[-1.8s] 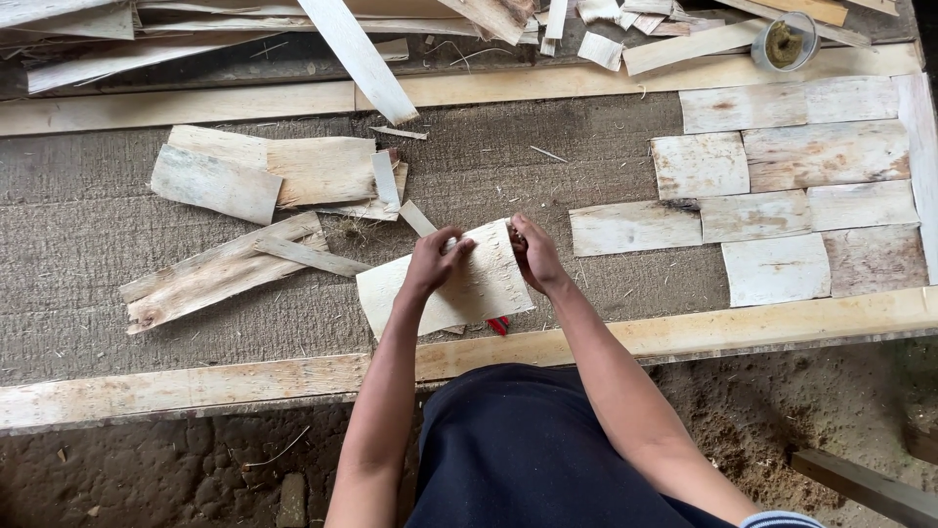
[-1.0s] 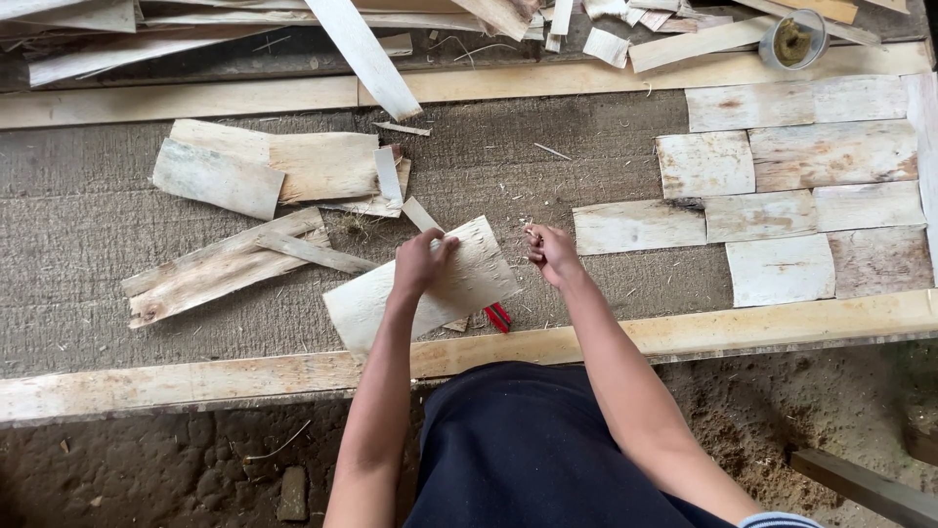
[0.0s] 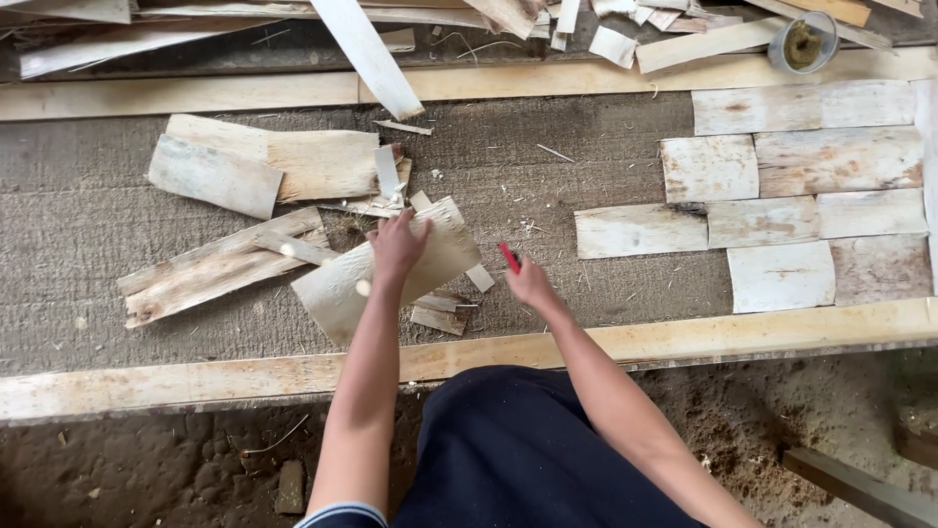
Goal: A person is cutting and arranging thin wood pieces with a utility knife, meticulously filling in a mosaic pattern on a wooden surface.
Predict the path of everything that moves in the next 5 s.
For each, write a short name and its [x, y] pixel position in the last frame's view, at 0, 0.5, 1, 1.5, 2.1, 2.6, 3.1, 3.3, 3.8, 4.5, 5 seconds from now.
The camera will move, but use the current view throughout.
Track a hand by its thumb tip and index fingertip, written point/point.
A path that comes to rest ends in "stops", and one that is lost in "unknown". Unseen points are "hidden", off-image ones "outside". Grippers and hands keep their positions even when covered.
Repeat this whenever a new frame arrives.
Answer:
wide pale veneer sheet: [387, 270] [413, 243] [412, 241] [412, 245] [491, 253] [583, 270] [654, 295] [662, 288] [613, 191] [592, 165] [595, 166]
red utility knife: [510, 258] [514, 238] [513, 263] [501, 293] [528, 343] stops
left hand: [431, 221]/[416, 219] [473, 248]/[472, 218] [473, 249]/[470, 216] [454, 232]/[437, 199] [517, 233]/[522, 217] [516, 274]/[499, 258] [588, 301]/[574, 285] [590, 295]/[578, 278] [551, 212]/[524, 190] [540, 186]/[512, 163] [543, 191]/[515, 165]
right hand: [500, 280]/[511, 279] [517, 268]/[518, 264] [520, 295]/[519, 288] [500, 310]/[508, 306] [567, 263]/[563, 264] [656, 283]/[664, 278] [727, 302]/[734, 294] [743, 297]/[745, 288] [696, 201]/[696, 187] [674, 173]/[668, 161] [674, 176]/[671, 164]

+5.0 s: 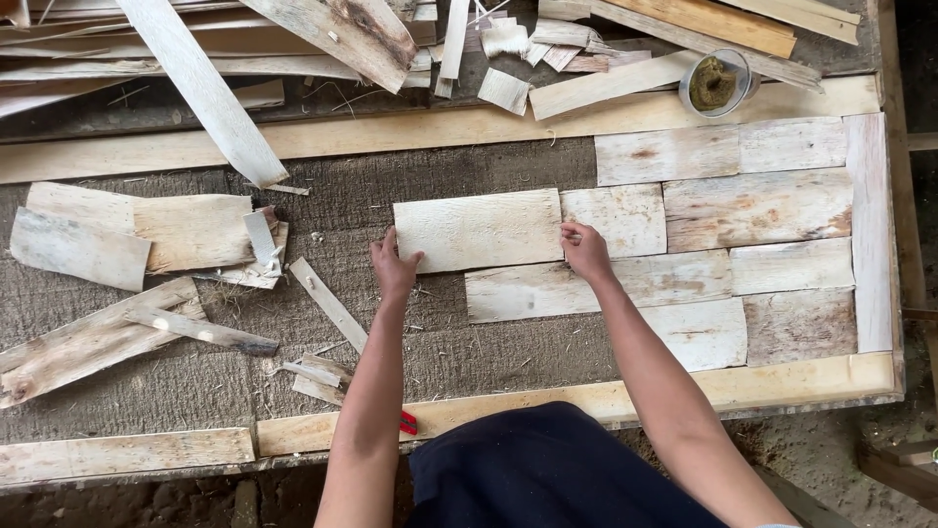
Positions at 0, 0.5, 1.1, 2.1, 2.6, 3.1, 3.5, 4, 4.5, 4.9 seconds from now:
red utility knife: [406, 421] [406, 421] [406, 421] [406, 421] [406, 421] [406, 421] [406, 421] [386, 417] [368, 414] [352, 451]
left hand: [424, 257]/[394, 230] [420, 257]/[394, 230] [417, 256]/[394, 231] [417, 258]/[394, 231] [437, 259]/[424, 227] [438, 262]/[426, 228] [436, 266]/[418, 237] [399, 391]/[384, 389] [390, 412]/[382, 420] [369, 460]/[373, 455]
right hand: [561, 243]/[559, 227] [559, 242]/[559, 228] [560, 241]/[558, 227] [560, 243]/[562, 227] [542, 244]/[540, 216] [553, 243]/[539, 217] [561, 240]/[552, 230] [466, 379]/[465, 376] [456, 427]/[457, 418] [445, 432]/[448, 422]

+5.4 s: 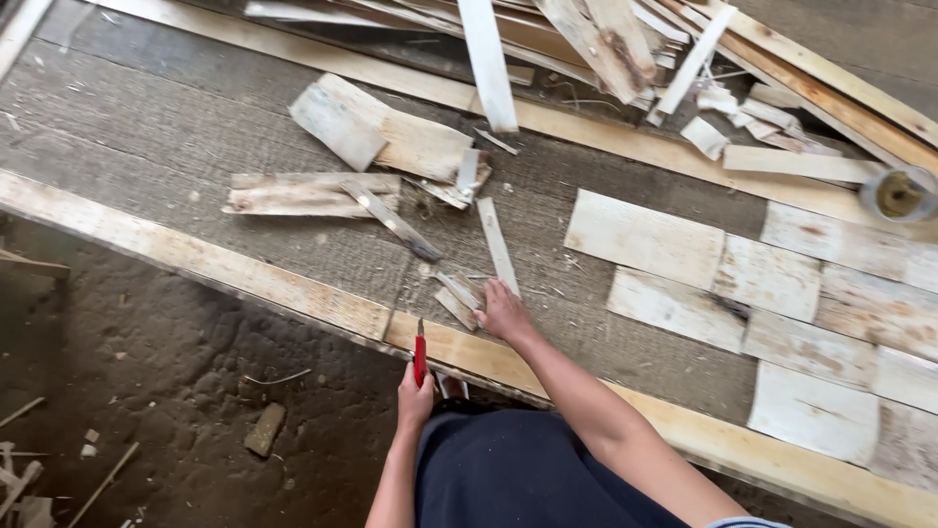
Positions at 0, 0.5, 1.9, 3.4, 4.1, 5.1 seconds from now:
red utility knife: [419, 356] [355, 285] [320, 135] [440, 236] [527, 295] [573, 288]
grey-stained veneer piece: [337, 126] [337, 126] [342, 123] [481, 281] [595, 351] [646, 323]
left hand: [431, 374]/[426, 368] [369, 301]/[369, 303] [357, 155]/[335, 155] [447, 273]/[445, 259] [531, 323]/[521, 314] [582, 309]/[571, 305]
right hand: [472, 314]/[483, 284] [458, 308]/[467, 287] [445, 273]/[446, 263] [517, 255]/[522, 252] [658, 352]/[654, 348] [708, 343]/[716, 336]

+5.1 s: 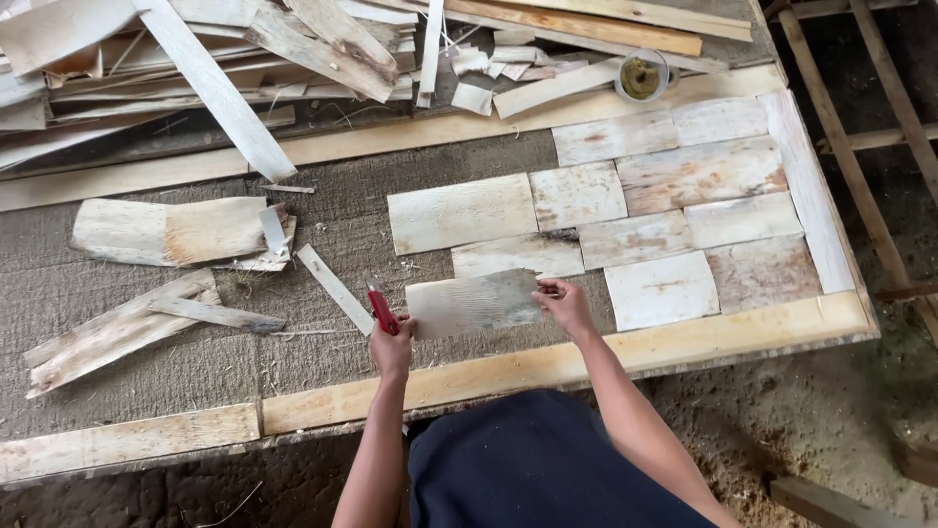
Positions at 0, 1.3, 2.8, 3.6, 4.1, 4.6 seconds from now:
red utility knife: [383, 311] [437, 150] [353, 307] [308, 354] [272, 369] [224, 389]
grey-stained veneer piece: [473, 304] [501, 151] [473, 235] [426, 266] [396, 283] [291, 312]
narrow straight wood strip: [336, 289] [336, 289] [360, 284] [317, 330] [281, 343] [234, 364]
left hand: [413, 319]/[400, 323] [453, 172]/[446, 167] [384, 312]/[376, 313] [339, 356]/[329, 365] [302, 371]/[292, 380] [256, 390]/[245, 398]
right hand: [529, 295]/[538, 283] [558, 150]/[558, 140] [529, 244]/[530, 237] [445, 257]/[448, 246] [390, 295]/[396, 287] [282, 327]/[288, 315]

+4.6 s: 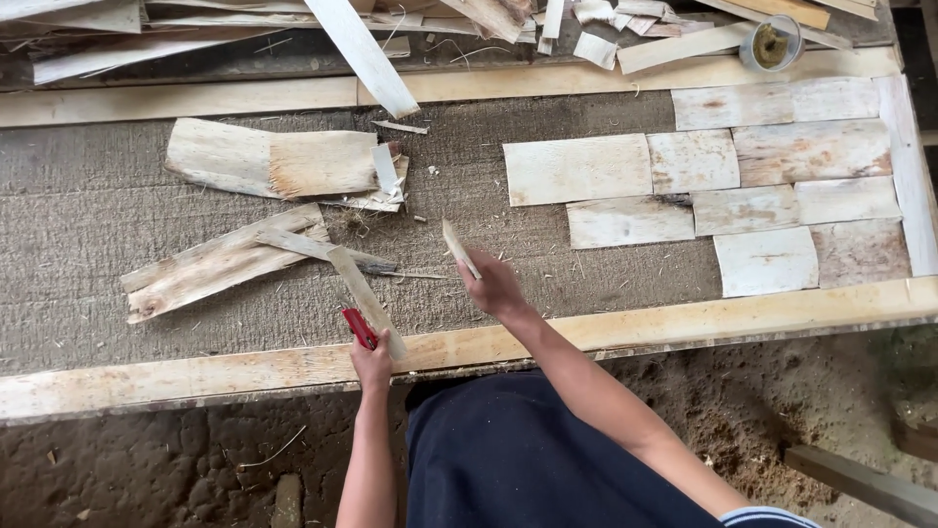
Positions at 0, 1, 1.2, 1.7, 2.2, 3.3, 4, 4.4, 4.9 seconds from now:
red utility knife: [359, 327] [382, 312] [374, 318] [365, 322] [358, 328] [350, 333] [353, 322] [340, 338] [405, 298]
grey-stained veneer piece: [460, 251] [496, 286] [527, 267] [449, 278] [431, 272] [421, 276] [451, 267] stops
narrow straight wood strip: [366, 302] [390, 287] [382, 293] [372, 297] [366, 302] [359, 307] [362, 294] [353, 306] [439, 272]
left hand: [388, 330]/[381, 337] [407, 319]/[399, 324] [401, 324]/[391, 329] [394, 326]/[386, 331] [387, 331]/[378, 336] [378, 335]/[370, 341] [379, 326]/[372, 333] [372, 336]/[362, 343] [445, 311]/[429, 314]
right hand: [453, 265]/[453, 254] [491, 298]/[488, 287] [522, 282]/[520, 263] [457, 302]/[445, 284] [444, 296]/[431, 275] [432, 298]/[423, 282] [449, 278]/[461, 263] [484, 270]/[490, 273] [431, 304]/[440, 294]

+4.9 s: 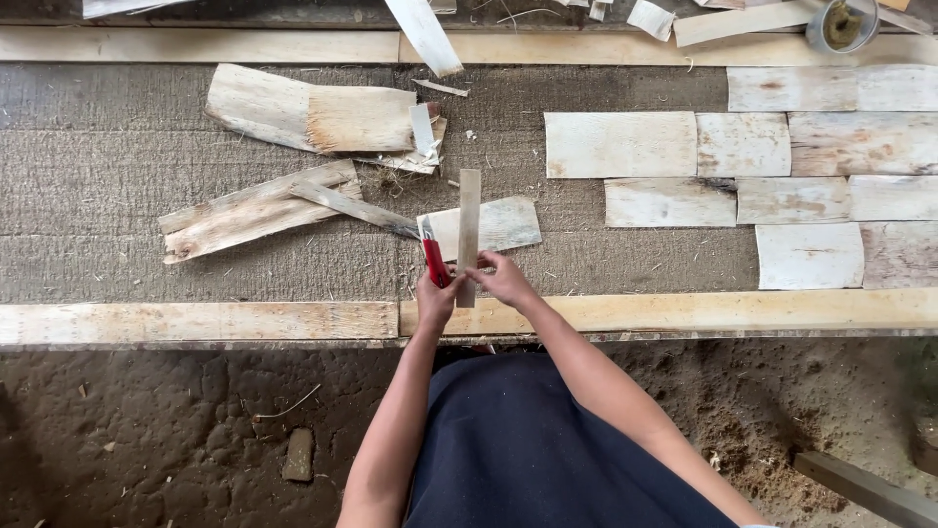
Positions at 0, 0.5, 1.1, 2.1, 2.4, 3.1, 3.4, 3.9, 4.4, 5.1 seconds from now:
red utility knife: [434, 258] [417, 277] [553, 210] [542, 204] [541, 204] [550, 240] [562, 260] [602, 249] [586, 222] [651, 212]
grey-stained veneer piece: [484, 227] [484, 227] [485, 220] [480, 219] [480, 218] [484, 216] [486, 219] [510, 199] [498, 229] [558, 227]
narrow straight wood strip: [467, 238] [420, 226] [426, 211] stops
left hand: [473, 274]/[456, 276] [440, 288]/[430, 280] [521, 243]/[522, 208] [508, 242]/[517, 210] [513, 241]/[517, 210] [516, 238]/[517, 208] [513, 247]/[506, 202] [534, 231]/[546, 179] [520, 261]/[545, 215] [483, 204]/[487, 190]
right hand: [460, 266]/[469, 257] [438, 266]/[438, 250] [542, 230]/[554, 229] [536, 222]/[547, 224] [535, 223]/[544, 225] [543, 257]/[553, 265] [558, 265]/[554, 276] [584, 242]/[580, 243] [556, 225]/[568, 240] [619, 209]/[624, 212]

